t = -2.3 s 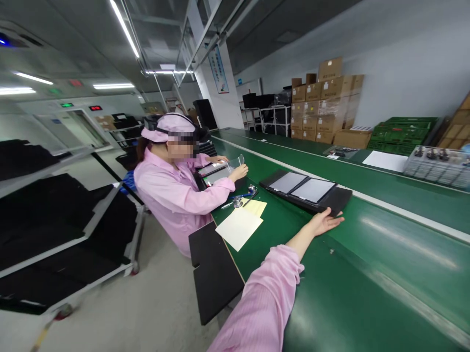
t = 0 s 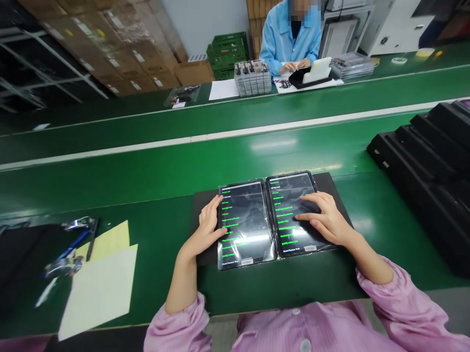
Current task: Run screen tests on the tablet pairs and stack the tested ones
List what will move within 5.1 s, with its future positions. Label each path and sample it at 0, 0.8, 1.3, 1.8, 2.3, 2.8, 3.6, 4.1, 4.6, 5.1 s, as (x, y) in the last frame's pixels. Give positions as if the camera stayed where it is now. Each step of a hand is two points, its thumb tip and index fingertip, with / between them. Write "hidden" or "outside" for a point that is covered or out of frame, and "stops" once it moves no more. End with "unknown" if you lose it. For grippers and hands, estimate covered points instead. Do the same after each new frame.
black tray holding two tablets: (269, 220) (269, 220) (269, 220) (277, 239) (282, 239) stops
left hand: (225, 226)/(221, 197) (223, 218)/(217, 195) (205, 208)/(197, 192) (202, 216)/(196, 201) (268, 215)/(270, 200) (264, 216)/(259, 221) (259, 190)/(253, 203) (257, 194)/(248, 200) (248, 188)/(246, 195) (257, 211)/(257, 189)
right hand: (310, 220)/(295, 219) (307, 219)/(297, 214) (306, 216)/(297, 199) (340, 193)/(338, 177) (317, 193)/(304, 195) (328, 188)/(311, 198) (305, 178)/(303, 189) (313, 187)/(315, 188) (313, 196)/(312, 187) (310, 213)/(304, 190)

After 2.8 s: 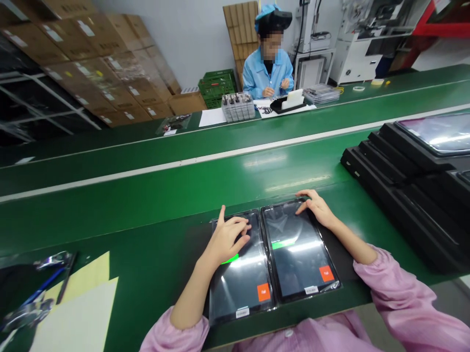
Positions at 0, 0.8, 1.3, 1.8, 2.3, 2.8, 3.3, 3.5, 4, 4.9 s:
left hand: (249, 233)/(246, 238) (245, 207)/(241, 220) (243, 211)/(235, 218) (235, 206)/(234, 213) (245, 228)/(245, 206) (246, 215)/(249, 206) (254, 249)/(255, 207) (253, 252)/(255, 209) (256, 225)/(258, 211) (259, 230)/(259, 224)
right hand: (306, 200)/(295, 210) (289, 191)/(288, 202) (293, 199)/(297, 200) (294, 208)/(294, 199) (296, 225)/(289, 203) (304, 198)/(301, 196) (326, 224)/(309, 228) (322, 228)/(307, 234) (321, 224)/(309, 231) (313, 218)/(313, 212)

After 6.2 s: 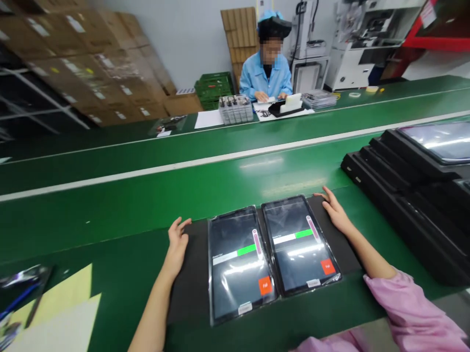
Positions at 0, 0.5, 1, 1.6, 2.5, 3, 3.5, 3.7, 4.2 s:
left hand: (183, 235)/(177, 218) (225, 313)/(226, 315) (213, 311)/(211, 322) (215, 317)/(211, 330) (215, 312)/(207, 335) (217, 315)/(209, 329) (224, 317)/(225, 295) (251, 240)/(250, 220) (251, 221)/(254, 212)
right hand: (322, 202)/(321, 186) (322, 201)/(323, 186) (323, 201)/(321, 187) (323, 202)/(321, 190) (322, 202)/(320, 191) (318, 268)/(307, 253) (329, 236)/(320, 215) (311, 203)/(307, 197) (303, 208)/(303, 199)

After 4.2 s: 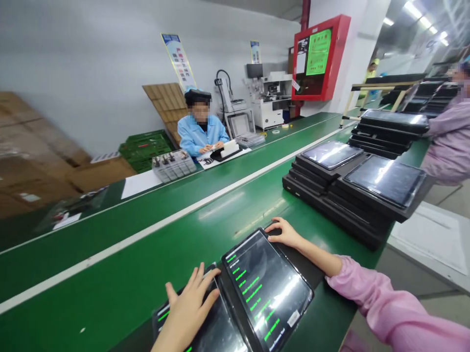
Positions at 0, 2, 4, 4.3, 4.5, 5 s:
right hand: (266, 239)/(264, 230) (330, 290)/(308, 303) (248, 275)/(251, 270) (238, 270)/(241, 271) (243, 270)/(244, 267) (242, 270)/(244, 268)

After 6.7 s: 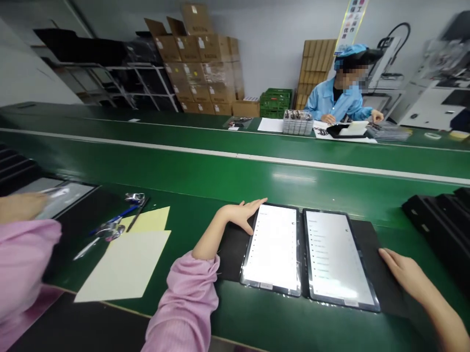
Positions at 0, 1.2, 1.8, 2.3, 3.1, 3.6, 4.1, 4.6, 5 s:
left hand: (255, 238)/(267, 198) (252, 247)/(268, 201) (265, 237)/(273, 198) (261, 208)/(259, 192) (284, 220)/(283, 206) (292, 231)/(286, 225) (288, 222)/(286, 220) (285, 217)/(283, 208) (285, 207)/(279, 212)
right hand: (378, 245)/(380, 254) (345, 257)/(329, 259) (357, 253)/(339, 250) (346, 260)/(327, 249) (348, 221)/(335, 214) (361, 226)/(333, 220) (369, 219)/(342, 226) (354, 211)/(335, 211) (334, 206)/(330, 222)

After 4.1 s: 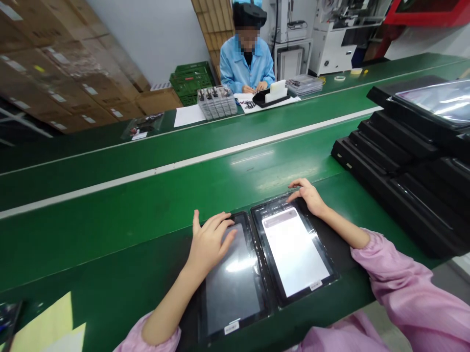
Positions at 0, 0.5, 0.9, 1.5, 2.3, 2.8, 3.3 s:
left hand: (232, 229)/(234, 225) (231, 222)/(229, 211) (224, 213)/(225, 219) (218, 218)/(218, 215) (231, 335)/(239, 332) (240, 325)/(229, 294) (255, 305)/(240, 272)
right hand: (302, 187)/(288, 200) (292, 183)/(280, 187) (277, 184)/(280, 199) stops

